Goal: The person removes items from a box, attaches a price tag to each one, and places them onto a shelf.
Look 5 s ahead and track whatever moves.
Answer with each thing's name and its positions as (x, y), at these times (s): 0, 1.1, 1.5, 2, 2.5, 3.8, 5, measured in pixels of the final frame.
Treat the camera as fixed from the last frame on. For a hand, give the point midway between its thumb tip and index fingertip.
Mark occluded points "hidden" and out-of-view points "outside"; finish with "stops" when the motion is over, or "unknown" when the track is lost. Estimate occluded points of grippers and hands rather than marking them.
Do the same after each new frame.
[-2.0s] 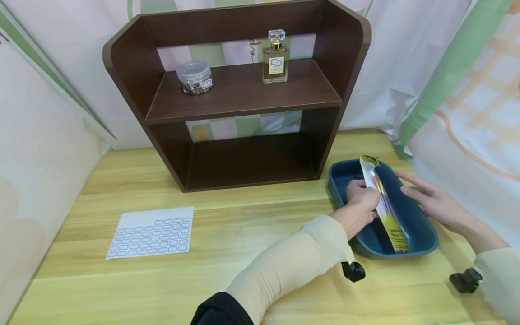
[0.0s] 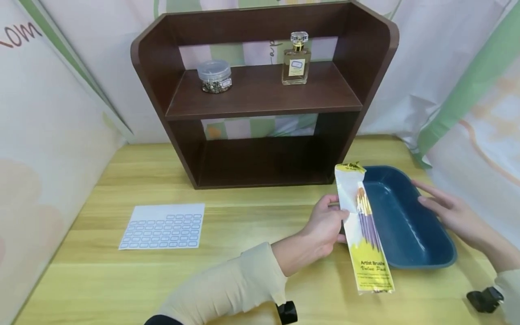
yellow packet of artist paintbrushes: (362, 225) (297, 225) (281, 229) (272, 231) (264, 234) (258, 236) (258, 236)
left hand: (360, 205) (297, 208) (284, 213) (274, 213) (266, 215) (225, 212) (163, 213)
right hand: (429, 190) (427, 190) (427, 191) (426, 190) (425, 188) (360, 176) (249, 201)

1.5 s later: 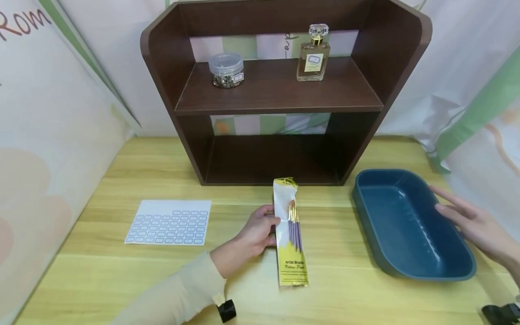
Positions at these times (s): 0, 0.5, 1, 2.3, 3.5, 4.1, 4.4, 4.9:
yellow packet of artist paintbrushes: (289, 231) (280, 233) (271, 235) (266, 239) stops
left hand: (293, 214) (283, 214) (274, 216) (232, 212) (170, 209) stops
right hand: (446, 198) (445, 197) (444, 195) (376, 180) (257, 202) (223, 199) (214, 200) (207, 200)

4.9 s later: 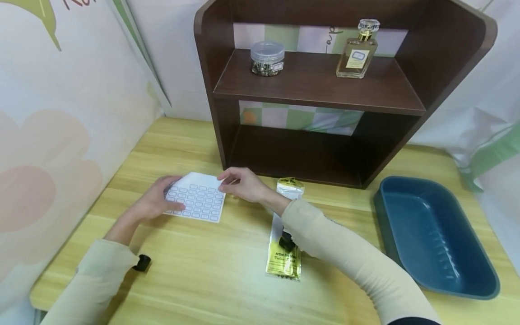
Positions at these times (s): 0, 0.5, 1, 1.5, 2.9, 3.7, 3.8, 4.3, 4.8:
white sheet of blue-bordered labels: (193, 197) (196, 182) (208, 187) (211, 193) stops
left hand: (193, 192) (194, 183) (205, 184) stops
right hand: (229, 185) (229, 169) (224, 159) (222, 166) (221, 176) (224, 177) (224, 178) (226, 181) (227, 182)

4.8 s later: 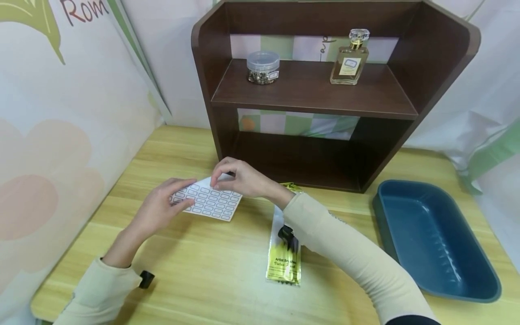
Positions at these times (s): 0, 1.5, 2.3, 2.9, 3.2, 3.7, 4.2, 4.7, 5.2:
white sheet of blue-bordered labels: (206, 199) (191, 202) (182, 204) stops
small blue-bordered price sticker: (213, 187) (248, 185) (268, 191) (275, 194) (276, 196) (280, 199) (284, 201) (290, 209) (291, 216)
left hand: (206, 191) (187, 196) (210, 196) (260, 198) (277, 200) (288, 202) (292, 204) (287, 205) (288, 210)
right hand: (225, 188) (260, 186) (278, 194) (285, 195) (286, 197) (291, 197) (300, 204) (306, 213) (307, 220)

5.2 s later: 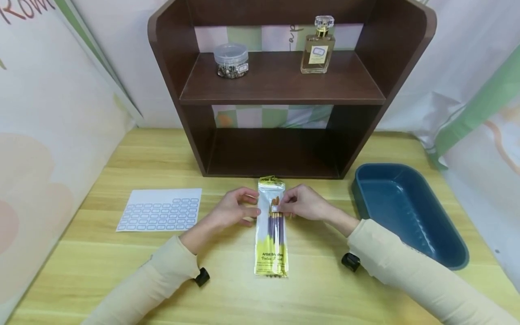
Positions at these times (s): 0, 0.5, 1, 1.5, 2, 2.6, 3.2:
right hand: (290, 211) (290, 213) (288, 213) (290, 213) (298, 209) (345, 178) (415, 126)

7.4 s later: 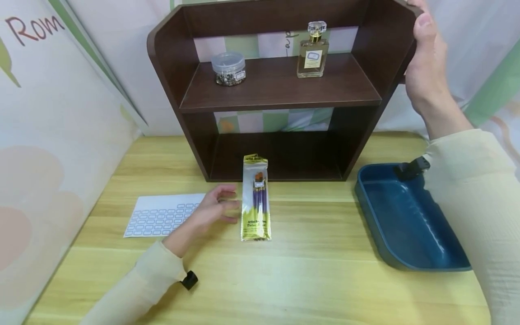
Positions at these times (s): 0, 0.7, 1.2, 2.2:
yellow packet of artist paintbrushes: (256, 197) (256, 197) (256, 196) (258, 183)
small blue-bordered price sticker: (259, 184) (259, 184) (259, 184) (265, 173)
left hand: (250, 197) (257, 217) (258, 216) (259, 198)

